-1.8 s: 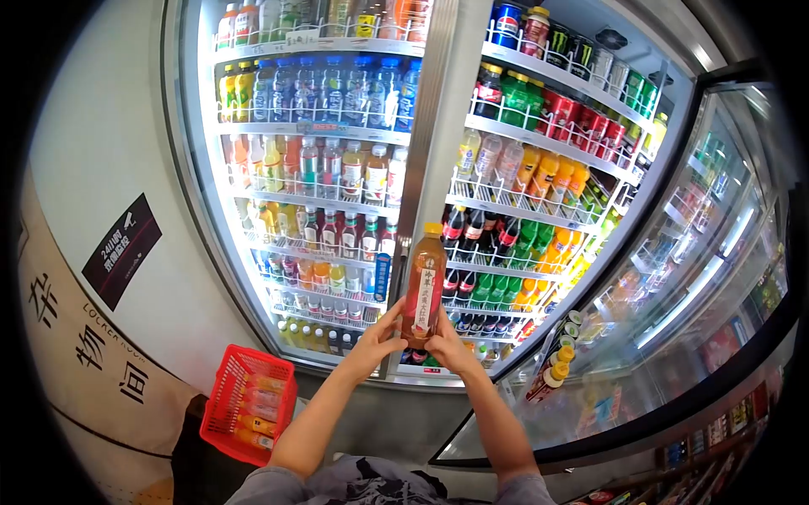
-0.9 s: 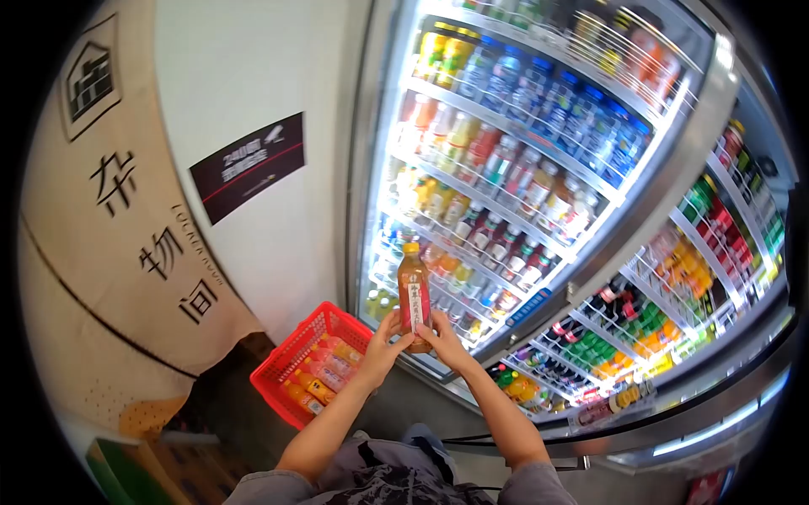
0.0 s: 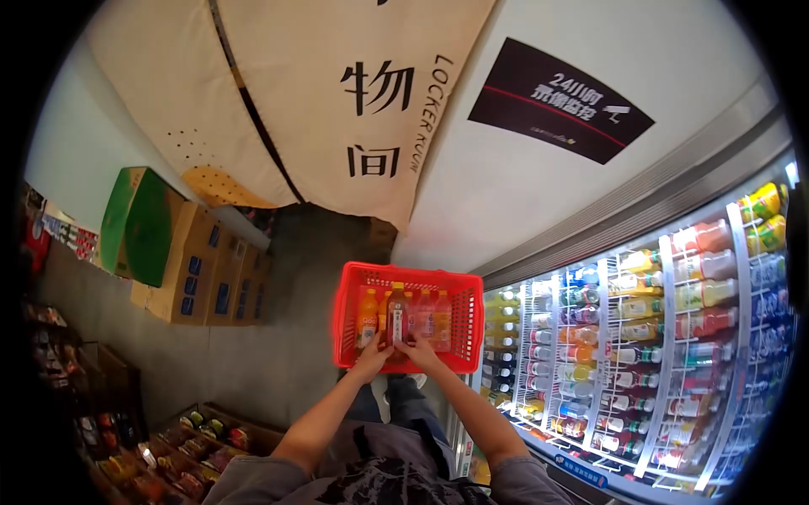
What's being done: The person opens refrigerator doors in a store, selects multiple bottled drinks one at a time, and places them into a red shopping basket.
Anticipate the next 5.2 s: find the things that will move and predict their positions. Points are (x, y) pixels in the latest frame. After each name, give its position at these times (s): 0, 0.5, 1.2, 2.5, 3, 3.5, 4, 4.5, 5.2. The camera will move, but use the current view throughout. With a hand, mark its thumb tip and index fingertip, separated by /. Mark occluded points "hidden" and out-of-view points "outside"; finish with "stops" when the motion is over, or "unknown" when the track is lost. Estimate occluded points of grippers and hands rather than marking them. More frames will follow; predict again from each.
brown tea bottle with yellow cap: (398, 319) (368, 311) (360, 316) (373, 414) stops
left hand: (392, 348)/(386, 328) (365, 336)/(361, 329) (361, 346)/(356, 330) outside outside outside outside outside outside
right hand: (396, 342)/(400, 333) (367, 330)/(372, 326) (373, 336)/(382, 330) outside outside outside outside outside outside

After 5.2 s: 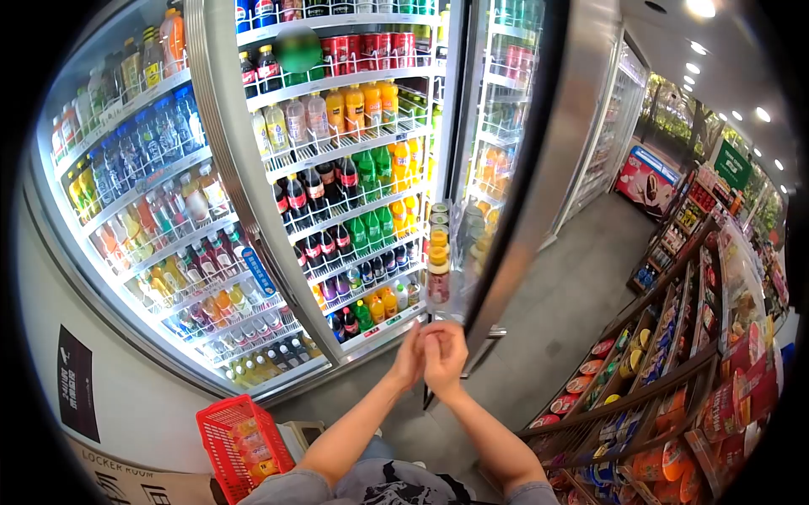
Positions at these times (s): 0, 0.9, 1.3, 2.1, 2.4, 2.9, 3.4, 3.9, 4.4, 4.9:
cola bottle with yellow cap and red label: (283, 205) (283, 205) (283, 205) (280, 202) (296, 193) (348, 230) (366, 242) (285, 287) (241, 332) (205, 350)
glass refrigerator door with metal frame: (493, 202) (523, 175) stops
left hand: (412, 321)/(449, 328) (298, 218)/(304, 214) (299, 217)/(294, 215) (304, 237)/(302, 231) (304, 239)/(300, 234) (351, 246)/(345, 242) (361, 256)/(366, 254) (289, 305)/(293, 297) (249, 345)/(247, 338) (218, 364)/(213, 356)
right hand: (429, 336)/(430, 329) (340, 223)/(333, 225) (307, 201)/(304, 201) (272, 191)/(274, 181) (285, 180)/(289, 172) (343, 190)/(346, 193) (372, 255)/(369, 249) (300, 304)/(295, 291) (253, 340)/(246, 327) (223, 358)/(212, 344)

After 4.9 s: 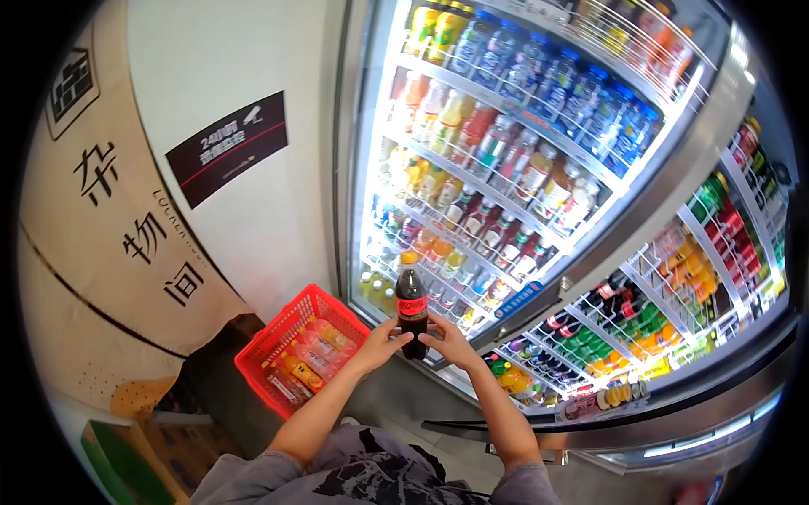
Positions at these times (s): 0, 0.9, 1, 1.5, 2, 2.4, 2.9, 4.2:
cola bottle with yellow cap and red label: (411, 307) (305, 343) (301, 354) (296, 366) stops
glass refrigerator door with metal frame: (645, 404) (645, 404) (645, 404) (645, 404) (645, 404) (645, 404) (645, 404) (696, 325)
left hand: (410, 336)/(411, 319) (316, 351)/(310, 347) (312, 363)/(304, 359) (305, 375)/(295, 369) (305, 383)/(296, 384) (306, 387)/(303, 389) (300, 351)/(303, 350) (559, 317)/(561, 309)
right hand: (420, 338)/(423, 310) (322, 349)/(311, 338) (317, 360)/(308, 352) (304, 371)/(300, 363) (305, 382)/(306, 376) (301, 380)/(307, 375) (316, 341)/(312, 329) (576, 320)/(568, 316)

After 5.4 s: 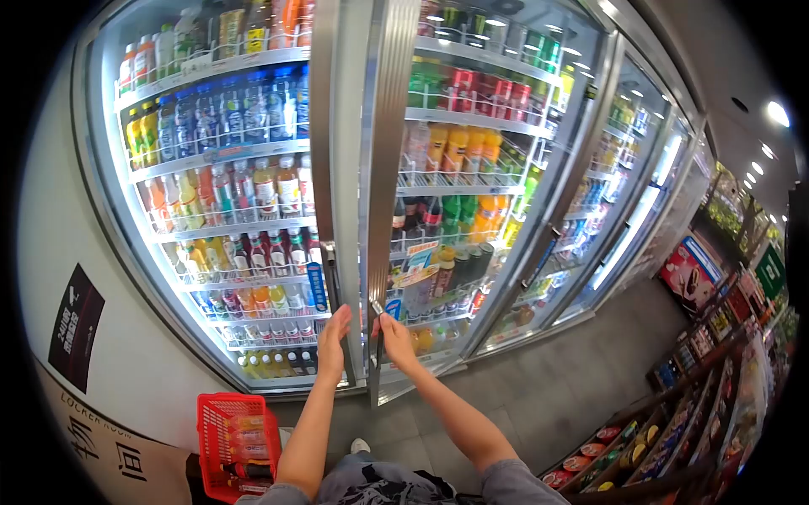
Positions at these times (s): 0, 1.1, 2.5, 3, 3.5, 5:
cola bottle with yellow cap and black-lettered red label: hidden (425, 242) (379, 199) (375, 205) (401, 199) (418, 341)
glass refrigerator door with metal frame: (461, 215) (632, 265) stops
left hand: (334, 317)/(344, 308) (483, 365)/(507, 373) (372, 224)/(362, 218) (377, 240)/(364, 227) (408, 246)/(395, 236) (417, 369)/(405, 344)
right hand: (386, 315)/(379, 331) (541, 373)/(540, 368) (387, 208)/(390, 199) (373, 207)/(379, 200) (404, 196)/(411, 191) (421, 366)/(421, 334)

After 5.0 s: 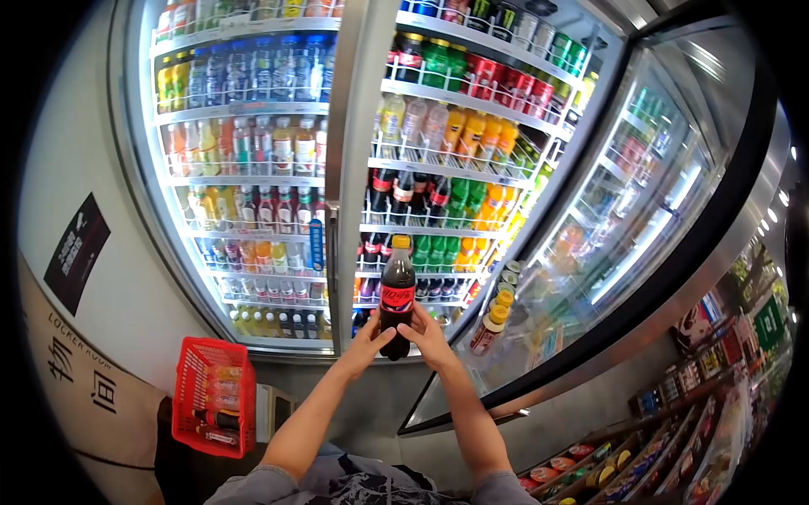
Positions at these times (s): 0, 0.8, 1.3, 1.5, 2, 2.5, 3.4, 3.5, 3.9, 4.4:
cola bottle with yellow cap and black-lettered red label: (397, 297) (271, 281) (204, 292) (183, 305) (175, 343) (203, 389) (214, 402) stops
left hand: (394, 330)/(388, 305) (282, 313)/(272, 290) (216, 314)/(206, 299) (196, 325)/(185, 315) (189, 351)/(179, 352) (216, 391)/(212, 396) (229, 404)/(226, 410) (228, 404)/(224, 411) (221, 408)/(219, 410) (178, 348)/(178, 343)
right hand: (398, 327)/(405, 298) (287, 308)/(288, 280) (223, 312)/(220, 292) (200, 322)/(195, 304) (191, 348)/(184, 339) (215, 390)/(208, 385) (222, 406)/(217, 394) (222, 407)/(219, 396) (214, 396)/(215, 388) (193, 328)/(190, 329)

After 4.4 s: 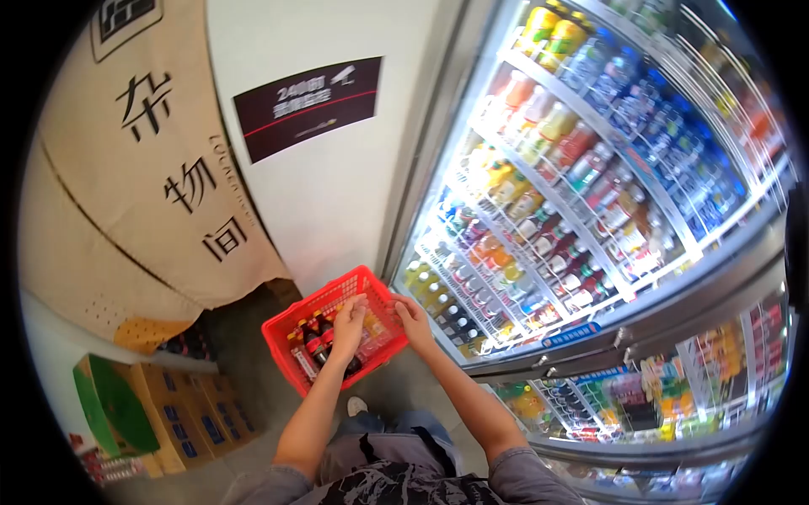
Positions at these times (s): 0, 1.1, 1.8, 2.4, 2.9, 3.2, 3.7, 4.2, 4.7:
glass refrigerator door with metal frame: (632, 398) (710, 380) (696, 375) (699, 375) (688, 398) (678, 411) (647, 477) outside outside
left hand: (362, 305)/(365, 296) (608, 378)/(615, 357) (591, 376)/(600, 362) (592, 372)/(599, 364) (611, 391)/(613, 386) (605, 440)/(599, 450) outside outside (621, 485)/(622, 484)
right hand: (398, 304)/(392, 297) (622, 375)/(620, 368) (622, 365)/(602, 368) (622, 368)/(600, 368) (600, 428)/(576, 429) (572, 489)/(550, 487) outside outside (619, 494)/(624, 487)

